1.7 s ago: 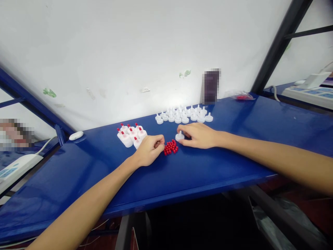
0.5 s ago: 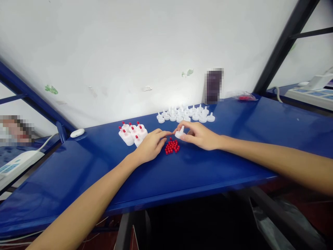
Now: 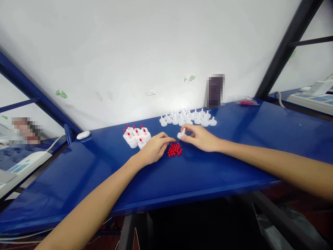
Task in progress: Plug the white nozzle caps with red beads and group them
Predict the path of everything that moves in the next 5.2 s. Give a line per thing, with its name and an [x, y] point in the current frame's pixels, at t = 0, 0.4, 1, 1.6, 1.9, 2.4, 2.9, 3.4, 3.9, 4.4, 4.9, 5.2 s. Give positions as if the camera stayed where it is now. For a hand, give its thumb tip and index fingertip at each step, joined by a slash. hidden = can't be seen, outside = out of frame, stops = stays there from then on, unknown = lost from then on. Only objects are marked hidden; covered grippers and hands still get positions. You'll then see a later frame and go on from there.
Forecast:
white nozzle cap: [182, 135] [182, 136] [183, 136] [185, 133] [185, 135] [186, 134] [186, 137] [193, 136] [194, 133] [195, 135] [199, 126] [195, 133]
red bead: hidden [171, 144] [174, 136] [177, 131] [178, 135] [179, 134] [180, 133] [186, 129] [193, 126] [193, 127] [194, 123] [192, 127]
left hand: [168, 142]/[177, 141] [168, 143]/[173, 144] [171, 140]/[175, 139] [175, 129]/[180, 129] [176, 135]/[180, 135] [177, 134]/[181, 133] [178, 135]/[178, 125] [176, 134]/[179, 124] [180, 142]/[185, 142] [179, 144]/[185, 145] [181, 145]/[187, 146] [179, 144]/[186, 143]
right hand: [179, 137]/[181, 136] [181, 141]/[183, 134] [181, 143]/[184, 134] [180, 137]/[187, 130] [181, 140]/[187, 132] [182, 141]/[187, 132] [182, 145]/[177, 128] [185, 141]/[185, 135] [188, 135]/[184, 128] [186, 138]/[189, 134] [190, 129]/[196, 128] [187, 137]/[189, 132]

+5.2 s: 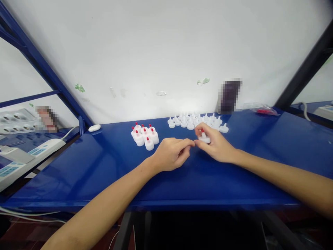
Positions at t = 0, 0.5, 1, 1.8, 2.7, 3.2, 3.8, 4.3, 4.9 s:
white nozzle cap: [204, 138] [200, 150] [203, 146] [191, 142] [149, 140] stops
red bead: [202, 131] [196, 144] [194, 144] hidden hidden hidden hidden [148, 135] [148, 135]
white nozzle cap: hidden [217, 128] [217, 128] [217, 128] [215, 128] [205, 136] [199, 140] [197, 142] [195, 139]
left hand: [187, 148]/[194, 147] [192, 147]/[196, 145] [193, 148]/[192, 149] [181, 138]/[175, 148] [149, 132]/[142, 139] [146, 133]/[139, 138] [175, 145]/[176, 146] stops
right hand: [196, 141]/[198, 137] [193, 153]/[188, 141] [193, 150]/[192, 142] [192, 148]/[190, 140] [214, 126]/[220, 124] [207, 132]/[210, 136] [200, 135]/[204, 140] [196, 145]/[196, 142] [192, 144]/[194, 139]

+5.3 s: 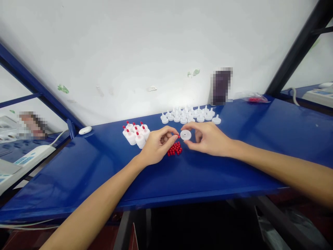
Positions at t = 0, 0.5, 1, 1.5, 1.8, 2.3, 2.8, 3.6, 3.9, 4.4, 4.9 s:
white nozzle cap: [186, 135] [189, 138] [188, 140] [189, 139] [189, 140] [191, 143] [195, 138] [197, 133] [202, 126] [203, 125] [200, 125]
red bead: [178, 136] [177, 132] [179, 136] [178, 135] [181, 135] [183, 140] [189, 134] [192, 127] [197, 120] stops
left hand: [178, 137]/[179, 137] [177, 132]/[176, 132] [180, 136]/[180, 136] [179, 133]/[178, 135] [181, 136]/[179, 136] [183, 141]/[182, 140] [181, 147]/[189, 132] [180, 148]/[190, 132] [180, 148]/[185, 148] [179, 145]/[186, 142] [177, 144]/[185, 137]
right hand: [186, 141]/[183, 134] [186, 143]/[184, 139] [187, 147]/[183, 137] [187, 146]/[188, 137] [187, 147]/[185, 136] [187, 148]/[176, 134] [188, 142]/[177, 134] [187, 139]/[184, 133] [195, 132]/[197, 129] [195, 130]/[199, 127] [192, 128]/[196, 125]

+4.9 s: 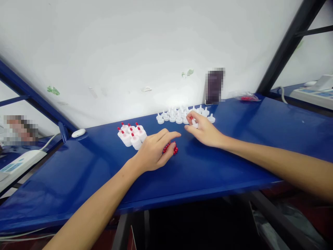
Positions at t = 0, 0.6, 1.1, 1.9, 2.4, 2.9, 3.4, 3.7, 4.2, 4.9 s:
white nozzle cap: [195, 124] [183, 144] [149, 131] hidden hidden hidden hidden hidden [145, 145] [145, 145]
red bead: [191, 119] [177, 146] [144, 128] [143, 136] [143, 141] stops
white nozzle cap: hidden [195, 118] [196, 117] [191, 124] [182, 134] [183, 134] [183, 135] [182, 141] [182, 139] [189, 129]
red bead: hidden hidden hidden hidden hidden hidden [172, 136] [176, 135] [183, 155] [184, 157]
left hand: [172, 144]/[180, 137] [184, 153]/[178, 148] [150, 131]/[145, 131] [164, 141]/[164, 141] [176, 149]/[181, 140] [176, 150]/[178, 146] [170, 139]/[175, 138] [171, 137]/[178, 135] [173, 139]/[179, 138] [182, 157]/[185, 155]
right hand: [187, 127]/[191, 124] [179, 150]/[179, 145] [194, 119]/[193, 114] [194, 121]/[191, 121] [185, 127]/[195, 128] [183, 138]/[184, 134] [183, 136]/[186, 137] [180, 144]/[183, 144] [180, 141]/[189, 141] [186, 134]/[187, 130]

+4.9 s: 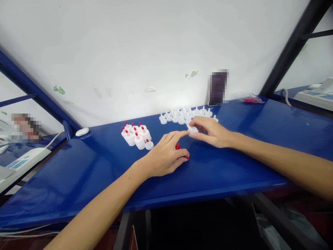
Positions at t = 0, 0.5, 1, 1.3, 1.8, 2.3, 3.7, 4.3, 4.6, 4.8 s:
white nozzle cap: [193, 130] [188, 137] [188, 140] [188, 142] [192, 138] [199, 131] [196, 137] stops
red bead: [188, 158] [178, 137] [180, 138] [181, 140] [188, 131] [198, 123] hidden hidden hidden [184, 141]
left hand: [185, 157]/[188, 156] [177, 139]/[177, 138] [179, 141]/[180, 139] [180, 142]/[183, 141] [178, 143]/[185, 129] [174, 141]/[180, 141] outside unknown
right hand: [190, 135]/[191, 131] [185, 144]/[188, 136] [186, 147]/[178, 134] [184, 150]/[174, 131] [186, 143]/[176, 124] [189, 135]/[194, 129] [188, 140]/[190, 139] [190, 138]/[193, 138] [190, 139]/[190, 135] [190, 140]/[183, 128]

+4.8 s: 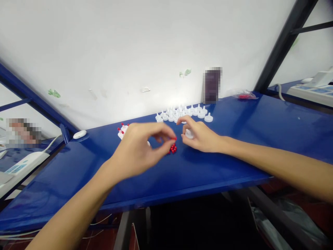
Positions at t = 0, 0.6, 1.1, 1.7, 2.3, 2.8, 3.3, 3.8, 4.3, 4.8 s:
white nozzle cap: [189, 134] [187, 136] [189, 134] [187, 138] [190, 136] [192, 128] [189, 131] [190, 132] stops
red bead: [175, 140] [178, 132] [180, 135] [182, 135] [184, 135] [187, 123] [183, 125] [184, 125] [186, 126] [188, 126]
left hand: [171, 143]/[176, 143] [176, 135]/[178, 133] [178, 136]/[181, 136] [180, 136]/[183, 135] [182, 137]/[187, 135] [179, 137]/[185, 119] [178, 137]/[183, 121] [177, 136]/[183, 124] [177, 136]/[184, 131] [177, 136]/[184, 135]
right hand: [184, 138]/[177, 127] [179, 142]/[178, 132] [179, 137]/[173, 127] [181, 141]/[171, 132] [181, 139]/[173, 130] [182, 133]/[172, 117] [181, 137]/[170, 121] [179, 136]/[184, 133] [178, 137]/[186, 133] [184, 137]/[189, 133]

